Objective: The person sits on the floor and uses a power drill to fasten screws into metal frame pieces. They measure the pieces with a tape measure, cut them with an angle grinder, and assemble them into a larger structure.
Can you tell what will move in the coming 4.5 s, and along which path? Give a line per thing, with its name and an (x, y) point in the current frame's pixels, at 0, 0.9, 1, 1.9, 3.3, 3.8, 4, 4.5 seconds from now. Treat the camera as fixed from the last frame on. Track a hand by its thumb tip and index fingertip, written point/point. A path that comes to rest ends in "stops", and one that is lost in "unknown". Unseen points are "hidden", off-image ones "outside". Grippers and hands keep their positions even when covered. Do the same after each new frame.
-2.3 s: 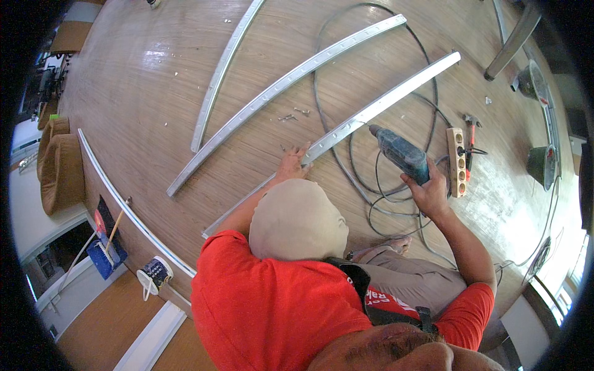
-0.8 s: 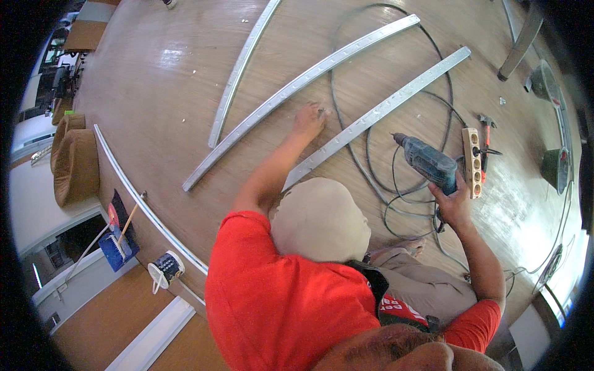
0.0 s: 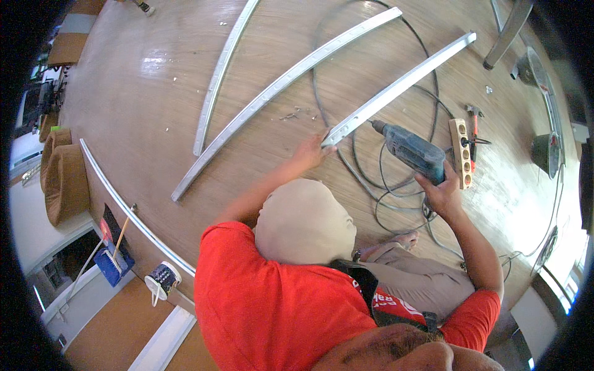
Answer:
teal power drill: (414, 151) (414, 146) (415, 146) (413, 148) (403, 157) (401, 158) (401, 158) (397, 161)
left hand: (336, 147)/(327, 131) (351, 140)/(342, 127) (351, 141)/(342, 127) (351, 142)/(342, 128) (332, 164)/(321, 145) (333, 161)/(326, 145) (332, 160)/(326, 142) (332, 158)/(326, 138)
right hand: (418, 177)/(431, 160) (415, 169)/(429, 152) (416, 170)/(430, 152) (415, 173)/(430, 151) (407, 181)/(422, 158) (405, 183)/(419, 157) stops

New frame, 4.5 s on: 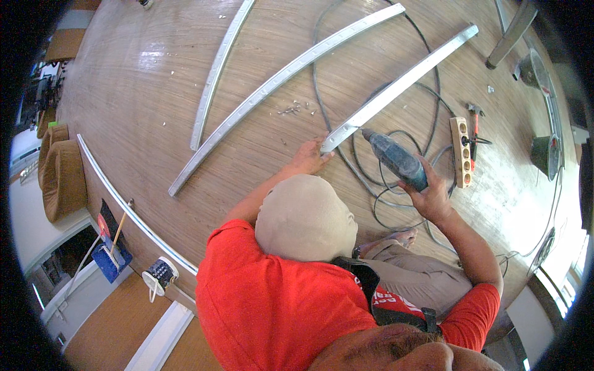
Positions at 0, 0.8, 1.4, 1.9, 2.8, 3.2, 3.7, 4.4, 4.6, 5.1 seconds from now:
teal power drill: (397, 159) (403, 160) (459, 164) (484, 210) (469, 213) (480, 214) stops
silver metal frame bar: (355, 122) (355, 117) (378, 92) (378, 92) (345, 38) (227, 15) (202, 22) (284, 72) (276, 69) (280, 77)
left hand: (332, 154)/(325, 134) (341, 145)/(335, 118) (292, 120)/(289, 114) (325, 114)/(312, 89) (323, 88)/(314, 74) (244, 22)/(227, 21) outside (224, 72)/(234, 73) (228, 70)/(237, 75) (330, 34)/(311, 34)
right hand: (403, 185)/(416, 154) (407, 187)/(422, 157) (473, 185)/(462, 179) (485, 225)/(480, 210) (472, 222)/(464, 223) (504, 213)/(509, 218) (494, 151)/(507, 135) (457, 205)/(460, 204) (460, 201)/(462, 200) (486, 183)/(488, 183)

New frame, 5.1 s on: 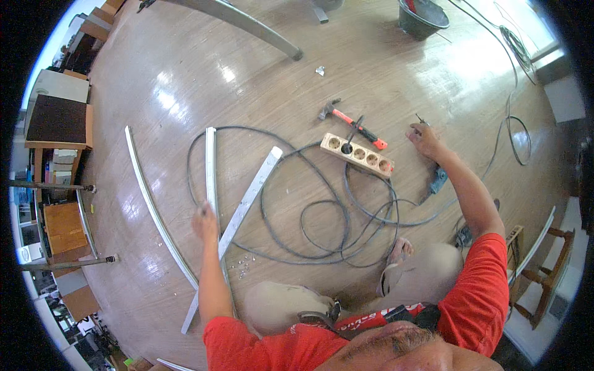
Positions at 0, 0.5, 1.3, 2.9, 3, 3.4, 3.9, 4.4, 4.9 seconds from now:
yellow tape measure: hidden hidden (410, 22) hidden hidden (265, 242) (277, 228) (240, 218) (224, 239)
left hand: (208, 204)/(203, 212) (306, 87)/(291, 80) (310, 99)/(292, 90) (272, 240)/(267, 231) (272, 228)/(268, 216) (256, 247)/(259, 239) (193, 301)/(193, 296) (199, 295)/(201, 294) (195, 292)/(191, 302)
right hand: (407, 134)/(412, 126) (386, 127)/(385, 117) (408, 32)/(411, 23) unknown

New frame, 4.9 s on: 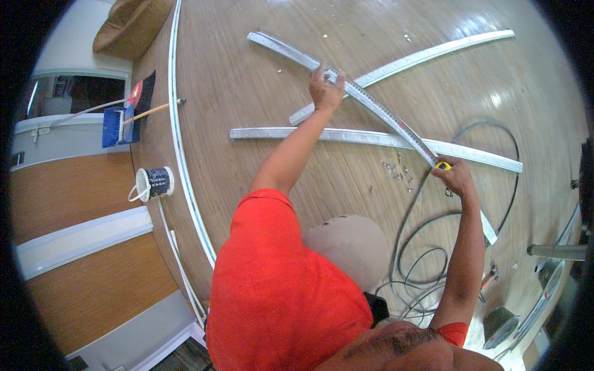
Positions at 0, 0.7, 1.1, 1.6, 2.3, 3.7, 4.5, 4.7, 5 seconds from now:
silver metal frame bar: (385, 115) (388, 118) (391, 124) (394, 132) (391, 128) (387, 126) (404, 153) (403, 150) (400, 138)
yellow tape measure: (444, 166) (436, 165) (434, 165) (425, 154) (472, 211) (483, 217) (486, 228) (489, 226) (494, 217)
left hand: (346, 76)/(322, 62) (382, 139)/(395, 97) (378, 133)/(397, 108) (371, 116)/(381, 105) (367, 111)/(378, 100) (378, 124)/(387, 101) (412, 168)/(424, 151) (415, 173)/(421, 153) (415, 163)/(421, 143)
right hand: (434, 172)/(438, 160) (428, 172)/(432, 161) (423, 172)/(428, 161) (420, 167)/(430, 151) (465, 205)/(475, 202) (473, 209)/(479, 213) (471, 225)/(484, 224) (474, 221)/(486, 222) (482, 210)/(489, 212)

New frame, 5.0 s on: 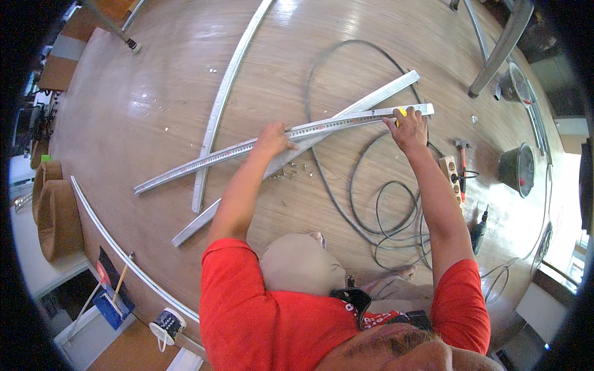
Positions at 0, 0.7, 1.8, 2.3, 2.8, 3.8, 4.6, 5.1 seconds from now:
silver metal frame bar: (291, 135) (286, 135) (275, 140) (278, 138) (301, 132) (268, 138) (298, 134) (302, 126)
yellow tape measure: (402, 113) (393, 111) (395, 112) (396, 114) (391, 121) (344, 236) hidden hidden
left hand: (297, 150)/(289, 131) (304, 136)/(286, 129) (336, 120)/(325, 119) (340, 124)/(332, 118) (331, 119)/(324, 113) (338, 116)/(315, 112) (334, 115)/(309, 111) (328, 114)/(308, 109)
right hand: (386, 120)/(397, 114) (379, 117)/(393, 111) (382, 118)/(393, 112) (382, 119)/(394, 112) (377, 131)/(386, 121) (313, 234)/(322, 230) (309, 240)/(311, 233) (365, 222)/(372, 208)

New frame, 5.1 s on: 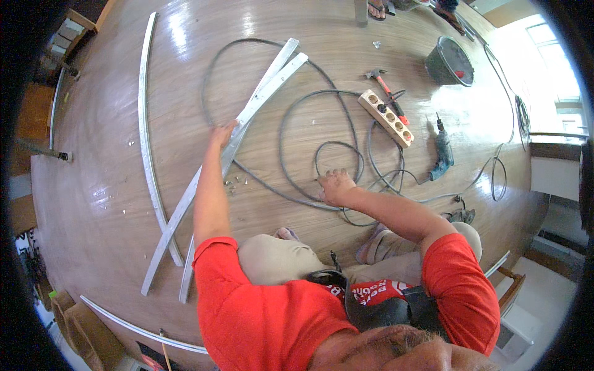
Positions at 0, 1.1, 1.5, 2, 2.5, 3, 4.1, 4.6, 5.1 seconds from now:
silver metal frame bar: (226, 145) (223, 129) (219, 142) (215, 127) (214, 129) (216, 129) (207, 132) (217, 132) (224, 132)
angle grinder: (460, 217) (459, 221) (455, 230) (461, 224) (456, 228) (475, 238) (463, 145) stops
black power plug with cord: (459, 198) (459, 198) (459, 198) (459, 198) (459, 198) (459, 198) hidden (457, 203) (416, 136)
left hand: (239, 122)/(224, 126) (221, 126)/(215, 133) (220, 134)/(209, 140) (216, 122)/(207, 133) (215, 124)/(206, 136) (217, 124)/(208, 135) (209, 129)/(201, 143) (216, 129)/(198, 141) (225, 126)/(215, 135)
right hand: (321, 196)/(321, 180) (451, 218)/(446, 228) (451, 226)/(445, 232) (447, 224)/(443, 228) (446, 227)/(442, 232) (455, 251)/(470, 256) (452, 162)/(458, 160) (459, 203)/(462, 198) (422, 140)/(422, 137)

